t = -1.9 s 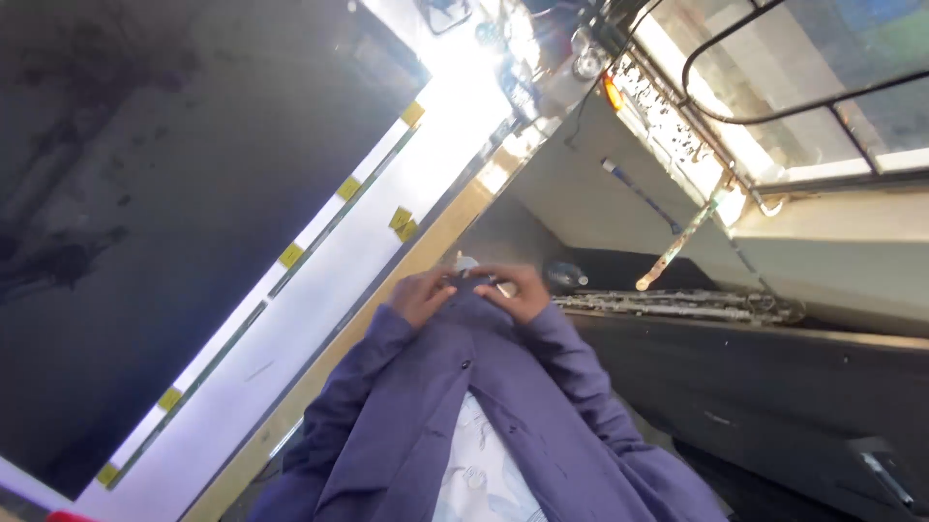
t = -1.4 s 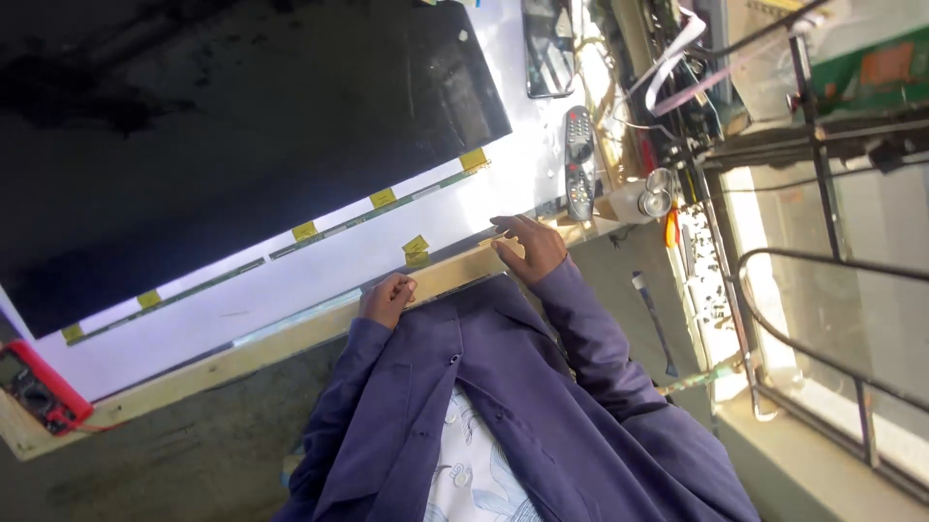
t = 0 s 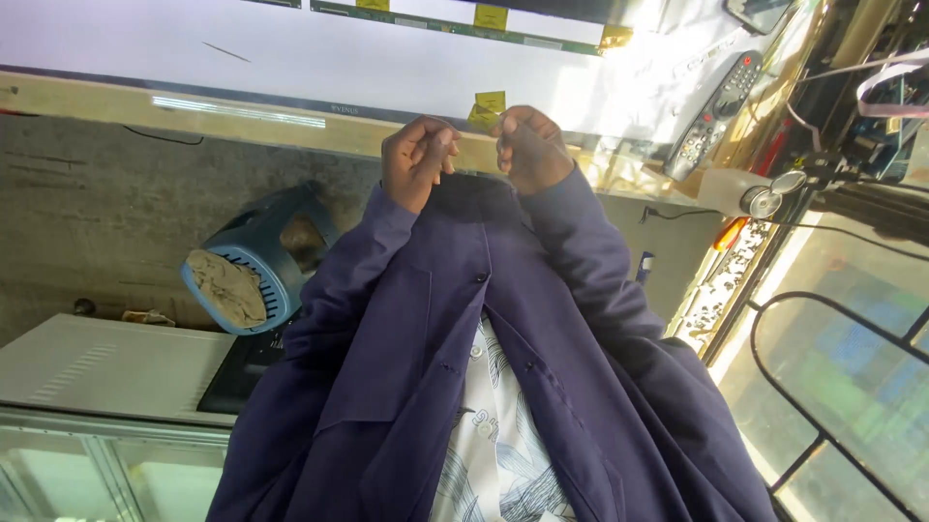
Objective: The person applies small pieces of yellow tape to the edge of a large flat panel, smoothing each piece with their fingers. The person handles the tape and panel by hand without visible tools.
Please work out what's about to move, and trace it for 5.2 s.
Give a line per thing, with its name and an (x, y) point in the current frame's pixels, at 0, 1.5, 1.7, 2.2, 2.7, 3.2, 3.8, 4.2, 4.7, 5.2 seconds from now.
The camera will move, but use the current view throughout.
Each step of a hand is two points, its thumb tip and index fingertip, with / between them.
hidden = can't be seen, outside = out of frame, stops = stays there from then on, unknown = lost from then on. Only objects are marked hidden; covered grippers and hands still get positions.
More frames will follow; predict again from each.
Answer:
small white cotton wad: hidden hidden hidden hidden (584, 190) (572, 197) (573, 199) (808, 224) (794, 208) (788, 204)
left hand: (446, 132)/(457, 140) (566, 185)/(575, 178) (562, 186)/(568, 181) (551, 186)/(556, 181) (596, 194)/(602, 183) (590, 199)/(597, 190) (576, 206)/(584, 196) (547, 181)/(553, 174) (518, 174)/(519, 167) (510, 176)/(513, 170)
right hand: (505, 123)/(507, 126) (668, 145)/(661, 149) (710, 121)/(717, 133) (692, 118)/(705, 127) (570, 183)/(566, 184) (560, 195)/(555, 185) (566, 201)/(561, 199) (810, 218)/(810, 223) (793, 209)/(801, 203) (791, 209)/(793, 202)

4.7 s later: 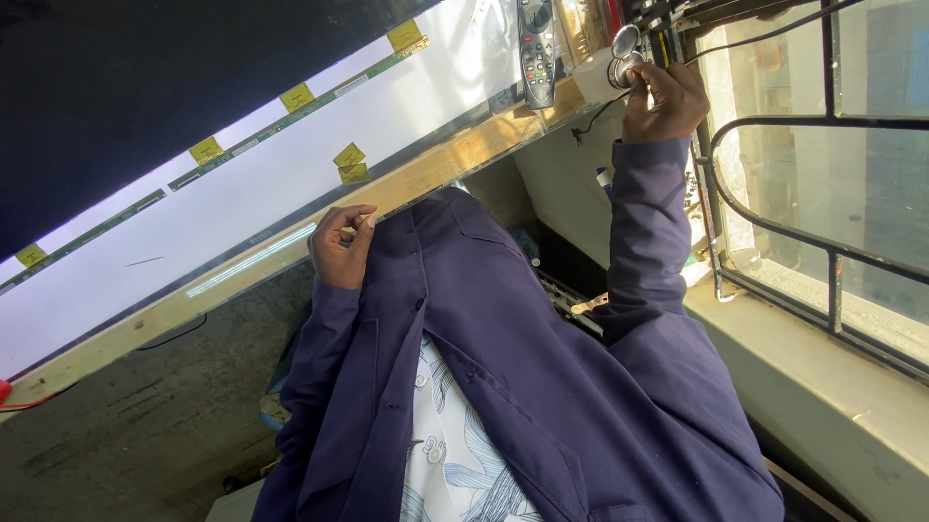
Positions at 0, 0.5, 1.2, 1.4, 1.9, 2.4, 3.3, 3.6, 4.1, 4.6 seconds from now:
yellow rectangular film piece: (348, 155) (348, 155) (348, 155) (348, 155) (348, 155) (340, 151) (313, 135) stops
small white cotton wad: (634, 70) (627, 70) (560, 101) (540, 110) (377, 137) (377, 143) (376, 143) (376, 144) (349, 169) (338, 169)
left hand: (371, 216)/(372, 208) (370, 220)/(372, 212) (344, 241)/(343, 235) (333, 227)/(328, 227) (335, 154)/(307, 155) (324, 155)/(325, 164) (329, 154)/(328, 161) (339, 164)/(337, 173) (327, 157)/(322, 171) (318, 157)/(312, 178)
right hand: (636, 70)/(635, 63) (634, 72)/(628, 66) (609, 79)/(618, 72) (546, 111)/(543, 108) (377, 137)/(383, 139) (377, 143)/(383, 141) (376, 142)/(381, 142) (375, 143)/(380, 143) (350, 170)/(351, 170) (350, 166)/(340, 169)

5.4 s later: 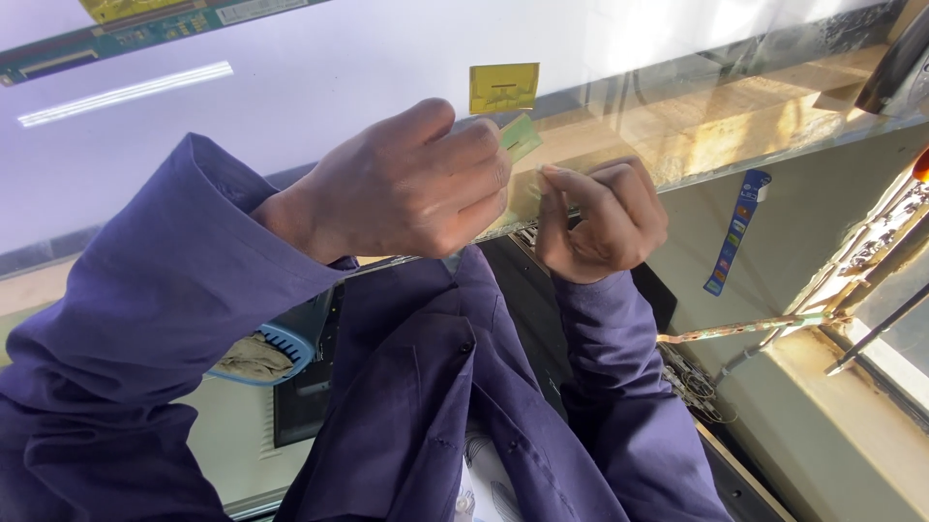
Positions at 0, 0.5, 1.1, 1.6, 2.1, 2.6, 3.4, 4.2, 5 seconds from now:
yellow rectangular film piece: (502, 87) (502, 87) (502, 87) (502, 87) (502, 87) (502, 87) (502, 87) (549, 72) (553, 139)
yellow rectangular film piece: (517, 139) (537, 144) (506, 190) (503, 165) (502, 162) (503, 166) (504, 166) (500, 167) hidden
small white cotton wad: (540, 173) (556, 195) (538, 189) (506, 176) (506, 176) (522, 159) (628, 196) (571, 170) (531, 228)
left hand: (499, 142)/(466, 179) (493, 137)/(539, 140) (521, 125)/(528, 131) (502, 114)/(465, 152) (496, 121)/(465, 152) (502, 133)/(468, 151) (484, 160)/(506, 143) (487, 91)/(520, 72) (496, 151)/(535, 145)
right hand: (551, 170)/(552, 173) (567, 196)/(567, 199) (547, 192)/(550, 191) (517, 173)/(512, 182) (517, 179)/(515, 183) (527, 156)/(529, 168) (635, 191)/(639, 199) (582, 167)/(576, 174) (533, 228)/(539, 237)

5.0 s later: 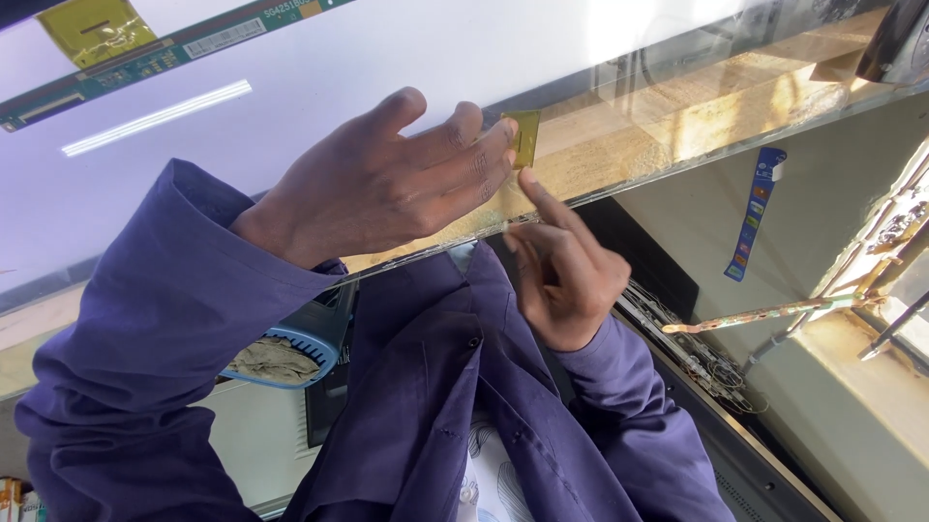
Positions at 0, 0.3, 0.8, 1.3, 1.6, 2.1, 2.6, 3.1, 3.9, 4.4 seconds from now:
small white cotton wad: (507, 228) (535, 161) (528, 166) (545, 161) (538, 154) (531, 148) (555, 133) (538, 129) (551, 112) (566, 165)
left hand: (466, 154)/(504, 145) (457, 158)/(511, 168) (456, 159)/(502, 162) (458, 160)/(501, 164) (456, 161)/(501, 166) (460, 158)/(487, 160) (461, 149)/(485, 165) (468, 151)/(481, 166) (455, 157)/(488, 167) (458, 155)/(506, 169)
right hand: (509, 228)/(515, 237) (543, 163)/(547, 165) (533, 170)/(537, 175) (548, 155)/(551, 183) (544, 152)/(545, 172) (537, 152)/(537, 165) (561, 137)/(559, 153) (540, 139)/(544, 149) (556, 119)/(557, 132) (578, 157)/(572, 183)

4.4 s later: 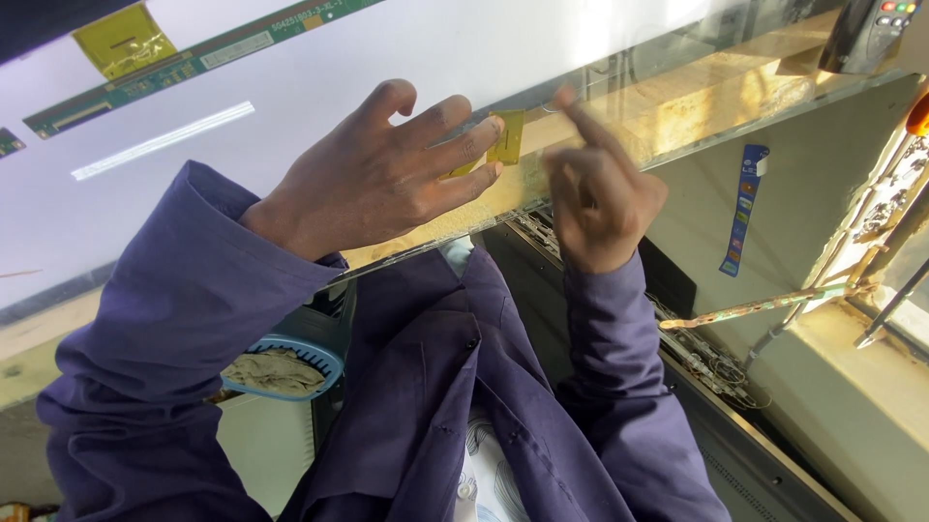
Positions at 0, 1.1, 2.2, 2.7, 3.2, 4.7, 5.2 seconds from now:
yellow rectangular film piece: (505, 136) (492, 146) (493, 136) (485, 136) (544, 111) (563, 97) (563, 97)
yellow rectangular film piece: (463, 167) (463, 167) (463, 167) (448, 160) (446, 152) (458, 155) (460, 140)
small white cotton wad: (544, 157) (497, 236) (484, 258) (474, 251) (524, 195) (525, 177) (517, 165)
left hand: (446, 151)/(490, 162) (470, 142)/(492, 151) (470, 131)/(483, 137) (408, 120)/(440, 129) (465, 178)/(431, 122) (439, 137)/(465, 173) (452, 153)/(460, 155)
right hand: (555, 148)/(551, 172) (507, 228)/(511, 244) (493, 252)/(493, 266) (482, 249)/(487, 258) (531, 195)/(540, 214) (532, 181)/(540, 186) (525, 162)/(523, 170)

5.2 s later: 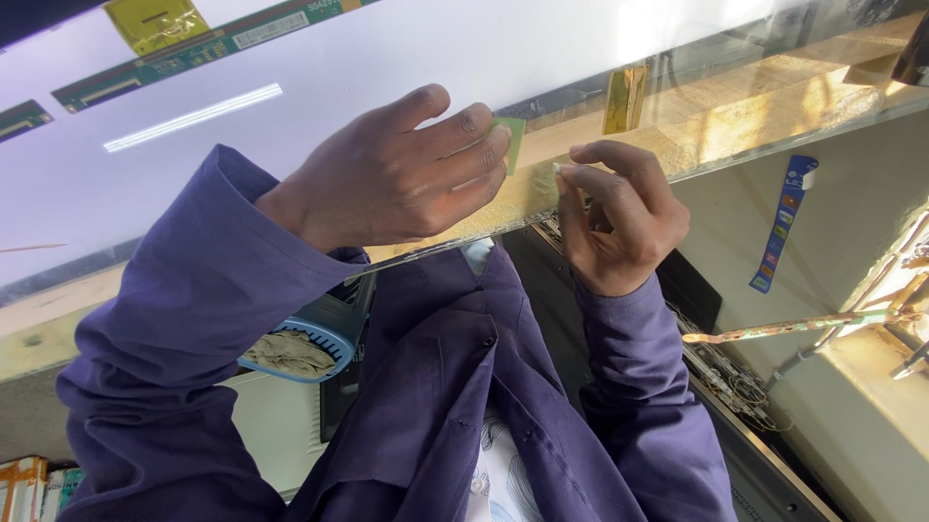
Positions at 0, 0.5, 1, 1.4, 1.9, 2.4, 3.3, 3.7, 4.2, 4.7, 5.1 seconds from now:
yellow rectangular film piece: (508, 142) (492, 137) (492, 134) (489, 136) (498, 131) (495, 132) (496, 133) (474, 110) (439, 83) (430, 71) (438, 74)
small white cotton wad: (557, 168) (523, 168) (493, 160) (493, 164) (485, 169) (506, 164) (486, 166) (503, 141) (481, 153) (432, 119) (437, 122)
left hand: (491, 151)/(499, 155) (453, 147)/(456, 168) (444, 138)/(460, 155) (443, 128)/(456, 153) (445, 146)/(479, 152) (448, 131)/(464, 147) (450, 131)/(462, 151) (458, 120)/(440, 144) (378, 111)/(398, 112) (377, 102)/(373, 119) (373, 108)/(388, 114)
right hand: (567, 166)/(564, 174) (533, 160)/(532, 170) (504, 158)/(503, 162) (508, 166)/(500, 166) (506, 174)/(492, 171) (505, 169)/(516, 174) (496, 166)/(497, 175) (513, 142)/(508, 145) (495, 144)/(496, 149) (446, 123)/(440, 126) (460, 128)/(448, 130)

